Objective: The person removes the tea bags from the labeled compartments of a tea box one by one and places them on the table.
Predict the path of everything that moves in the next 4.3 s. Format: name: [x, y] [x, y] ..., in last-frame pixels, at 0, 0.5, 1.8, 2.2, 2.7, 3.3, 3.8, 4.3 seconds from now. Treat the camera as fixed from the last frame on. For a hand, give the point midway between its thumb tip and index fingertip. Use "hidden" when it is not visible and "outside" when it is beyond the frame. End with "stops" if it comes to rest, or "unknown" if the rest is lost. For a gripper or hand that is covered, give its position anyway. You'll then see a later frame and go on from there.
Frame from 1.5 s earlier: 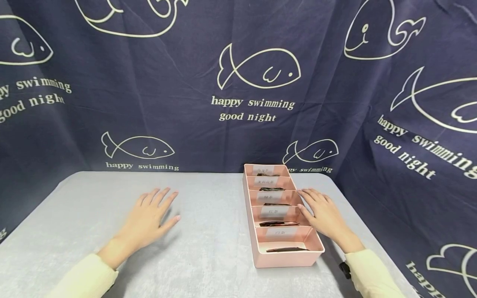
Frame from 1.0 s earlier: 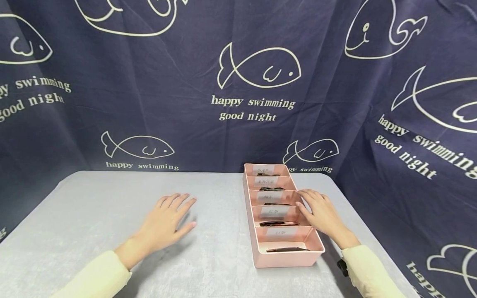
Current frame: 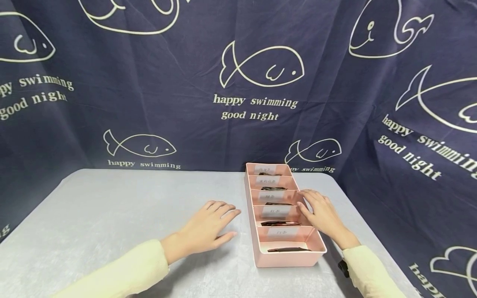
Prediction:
white and black tea bag: [288, 249] [288, 249] [288, 249] [292, 250] [290, 248] [284, 243] [280, 227] [264, 208]
left hand: [243, 222] [265, 229] [285, 254] [286, 255] [286, 253] [279, 236] [275, 218] [257, 195]

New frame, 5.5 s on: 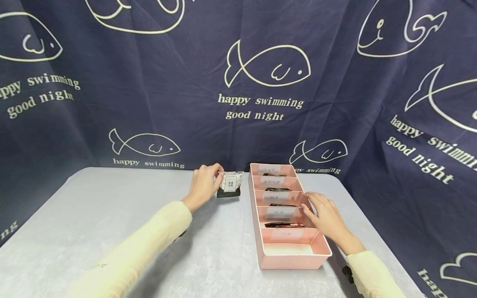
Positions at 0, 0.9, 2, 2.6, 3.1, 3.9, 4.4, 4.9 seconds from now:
left hand: [226, 174] [225, 177] [226, 179] [241, 192] [255, 203] [278, 220] [281, 223] [282, 222]

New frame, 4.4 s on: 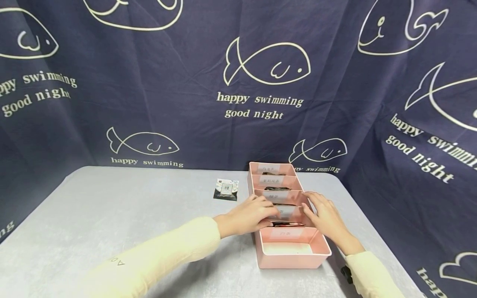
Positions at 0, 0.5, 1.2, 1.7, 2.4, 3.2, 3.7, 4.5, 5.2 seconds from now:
red and black tea bag: [285, 223] [285, 223] [284, 220] [284, 217] [284, 217] [284, 210] [271, 193] [216, 182] [198, 187]
left hand: [280, 222] [281, 222] [280, 217] [277, 213] [277, 213] [276, 201] [260, 182] [208, 171] [190, 176]

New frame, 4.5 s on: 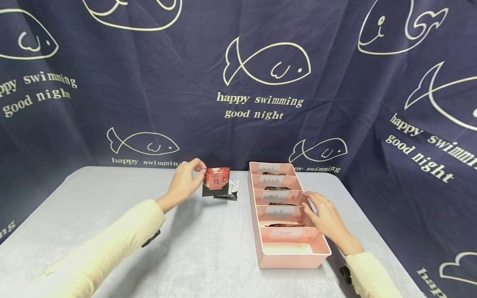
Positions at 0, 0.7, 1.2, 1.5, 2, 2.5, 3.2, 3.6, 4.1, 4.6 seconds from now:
red and black tea bag: [216, 182] [198, 187] [198, 186] [198, 186] [199, 190] stops
left hand: [208, 171] [190, 176] [191, 176] [192, 176] [197, 176] [212, 183] [242, 199] [261, 208] [276, 219] [279, 226]

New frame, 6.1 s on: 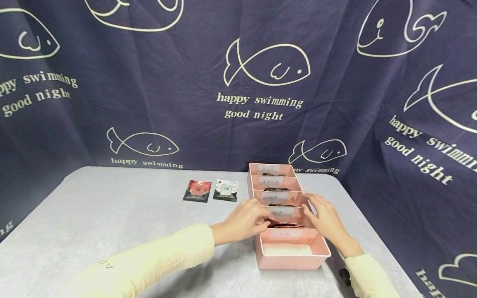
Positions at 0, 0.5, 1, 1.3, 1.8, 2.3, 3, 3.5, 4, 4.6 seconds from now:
red and black tea bag: [284, 224] [285, 220] [287, 210] [283, 205] [261, 192] [220, 184] [180, 183] [171, 186] stops
left hand: [277, 224] [278, 215] [281, 202] [277, 196] [253, 183] [213, 174] [173, 173] [163, 176] stops

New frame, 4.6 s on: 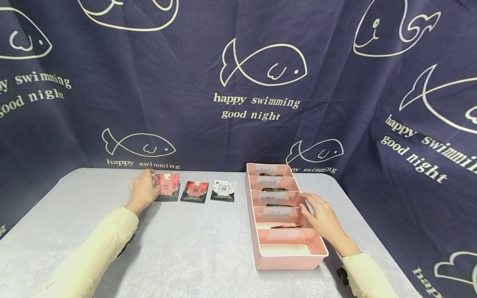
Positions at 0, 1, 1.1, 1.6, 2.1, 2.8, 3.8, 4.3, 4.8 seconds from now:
left hand: [159, 179] [187, 185] [192, 188] [221, 198] [249, 209] [270, 224] [279, 230] stops

